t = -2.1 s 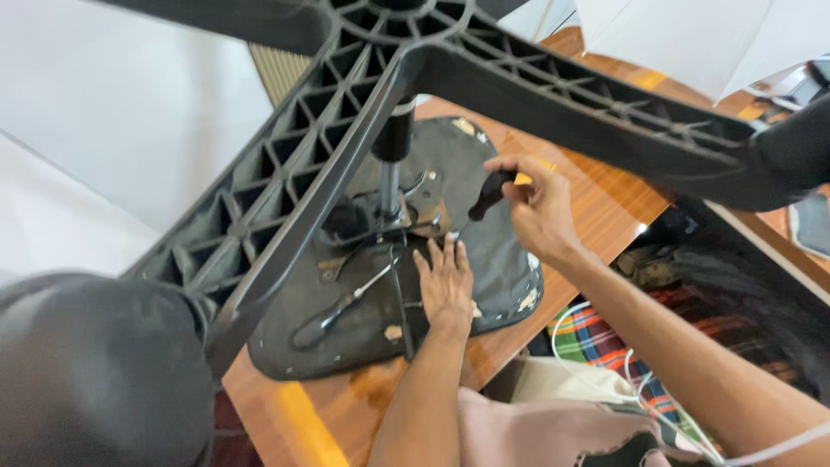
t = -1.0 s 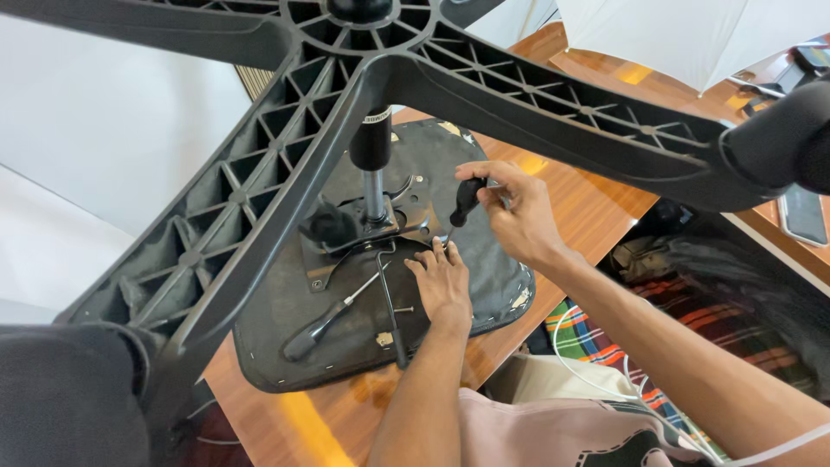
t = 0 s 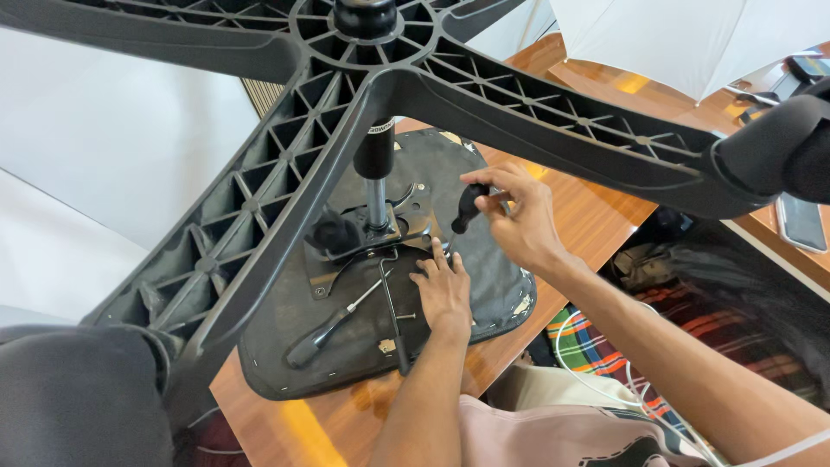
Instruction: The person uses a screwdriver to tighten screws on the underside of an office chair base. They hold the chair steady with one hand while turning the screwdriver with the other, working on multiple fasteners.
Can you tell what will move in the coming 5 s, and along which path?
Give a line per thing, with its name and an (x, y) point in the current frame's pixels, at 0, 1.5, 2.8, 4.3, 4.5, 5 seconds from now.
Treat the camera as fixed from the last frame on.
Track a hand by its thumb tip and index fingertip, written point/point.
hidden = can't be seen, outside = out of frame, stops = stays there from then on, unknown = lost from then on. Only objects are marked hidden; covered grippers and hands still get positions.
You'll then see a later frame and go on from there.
left hand: (461, 317)/(453, 252) (452, 273)/(444, 250) (454, 275)/(453, 244) (452, 280)/(451, 244) (453, 277)/(452, 246) (458, 294)/(450, 243)
right hand: (484, 203)/(466, 180) (486, 200)/(472, 174) (447, 220)/(456, 168) (450, 236)/(447, 183) (447, 229)/(458, 176) (451, 225)/(461, 173)

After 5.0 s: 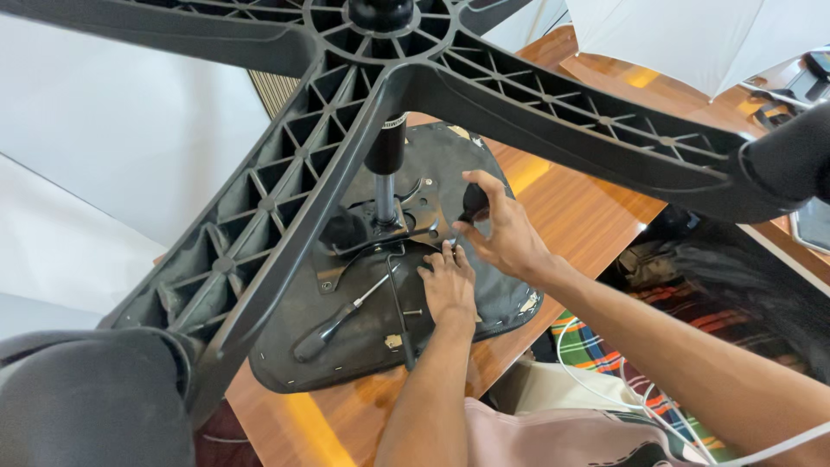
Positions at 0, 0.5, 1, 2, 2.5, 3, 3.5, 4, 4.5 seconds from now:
left hand: (461, 294)/(454, 242) (457, 283)/(455, 239) (461, 287)/(456, 244) (469, 312)/(455, 243) (469, 311)/(456, 245) (469, 318)/(455, 248) (470, 321)/(455, 246) (467, 312)/(455, 245) (474, 322)/(457, 247)

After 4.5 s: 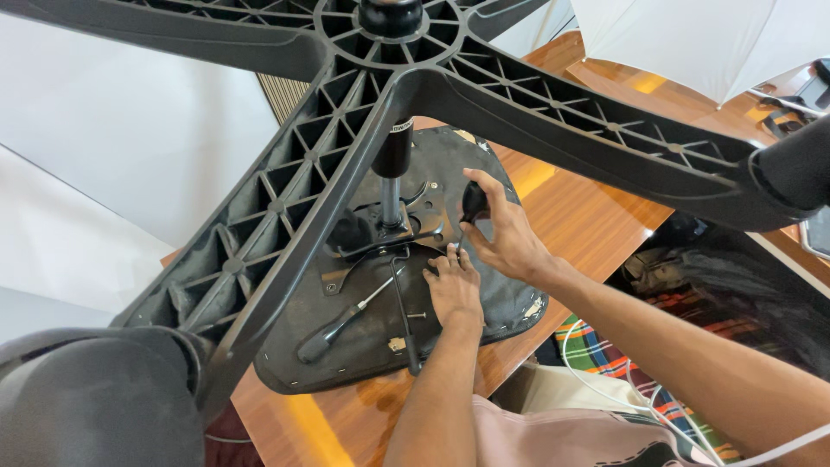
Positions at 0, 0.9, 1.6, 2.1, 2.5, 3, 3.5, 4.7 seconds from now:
left hand: (476, 322)/(459, 247) (471, 315)/(458, 246) (461, 282)/(457, 248) (460, 279)/(456, 248) stops

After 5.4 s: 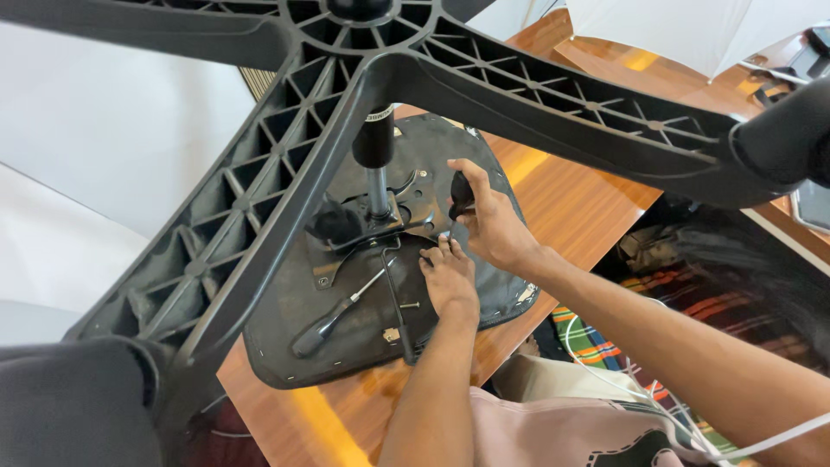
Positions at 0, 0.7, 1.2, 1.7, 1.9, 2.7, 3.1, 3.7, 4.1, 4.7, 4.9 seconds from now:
left hand: (454, 269)/(448, 237) (457, 279)/(448, 240) (456, 271)/(447, 239) (455, 270)/(448, 237) (458, 272)/(450, 239) (463, 293)/(448, 242) (458, 277)/(449, 240) (461, 265)/(455, 239) (455, 273)/(449, 245) (457, 281)/(451, 249) (458, 280)/(451, 248)
right hand: (464, 220)/(455, 162) (457, 223)/(462, 159) (456, 220)/(464, 158) (454, 214)/(458, 163) (451, 221)/(440, 175) (451, 218)/(447, 162) (453, 224)/(445, 169) (461, 226)/(434, 179) (474, 222)/(457, 174) (473, 220)/(463, 168) (471, 219)/(462, 167)

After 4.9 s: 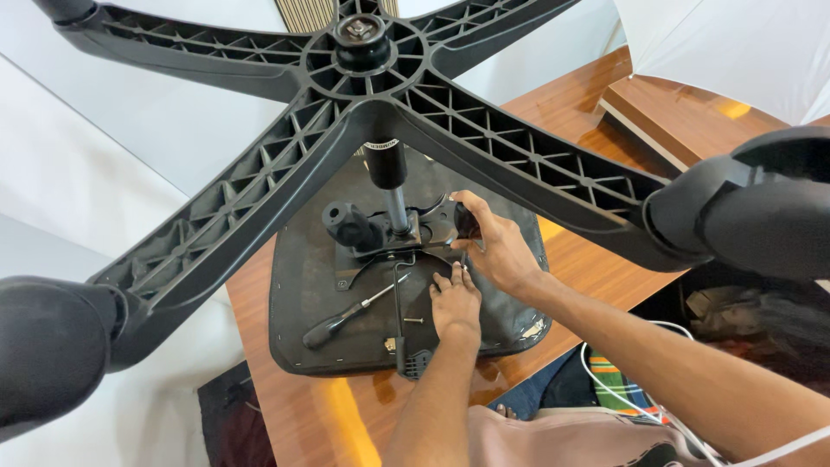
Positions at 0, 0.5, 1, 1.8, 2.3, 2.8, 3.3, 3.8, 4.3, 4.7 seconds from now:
black-handled screwdriver: (464, 228) (460, 225) (463, 220) (449, 226) (455, 228) (459, 227) (451, 228) stops
left hand: (462, 299)/(459, 267) (461, 303)/(460, 267) (468, 334)/(459, 271) (465, 331)/(460, 268) (462, 324)/(458, 268) (463, 318)/(460, 264) (466, 333)/(458, 269) (462, 320)/(456, 265) (464, 330)/(458, 263) (465, 332)/(459, 264)
right hand: (465, 243)/(458, 194) (457, 239)/(456, 188) (451, 235)/(465, 183) (436, 240)/(441, 184) (455, 242)/(448, 192) (467, 239)/(456, 187) (439, 212)/(447, 189) (459, 219)/(440, 198) (456, 223)/(427, 204) (447, 213)/(439, 198)

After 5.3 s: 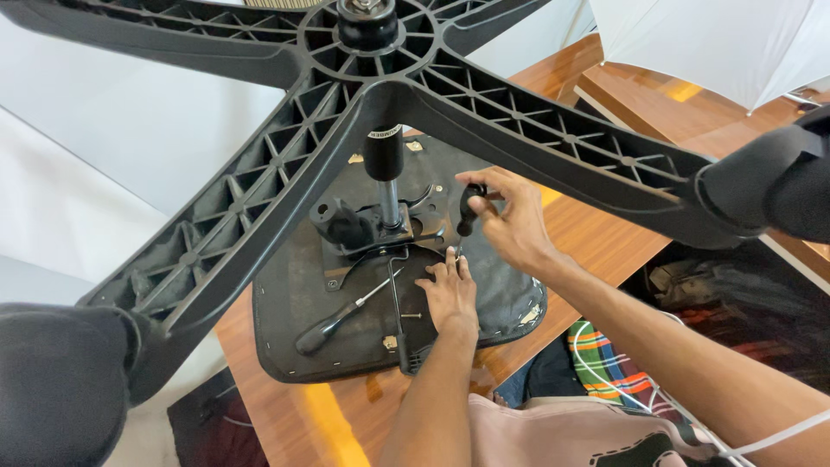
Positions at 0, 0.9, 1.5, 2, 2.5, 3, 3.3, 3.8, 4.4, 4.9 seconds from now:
left hand: (457, 304)/(459, 256) (455, 290)/(457, 252) (457, 300)/(456, 253) (466, 322)/(454, 254) (467, 326)/(459, 267) (471, 325)/(458, 258) (473, 328)/(458, 260) (464, 307)/(457, 259) (468, 330)/(453, 267) (472, 335)/(457, 274)
right hand: (475, 203)/(459, 180) (485, 202)/(482, 184) (482, 203)/(477, 180) (477, 205)/(469, 183) (471, 201)/(470, 188) (473, 202)/(465, 185) (486, 202)/(472, 181) (483, 200)/(472, 180) (488, 213)/(471, 192) (500, 208)/(481, 193)

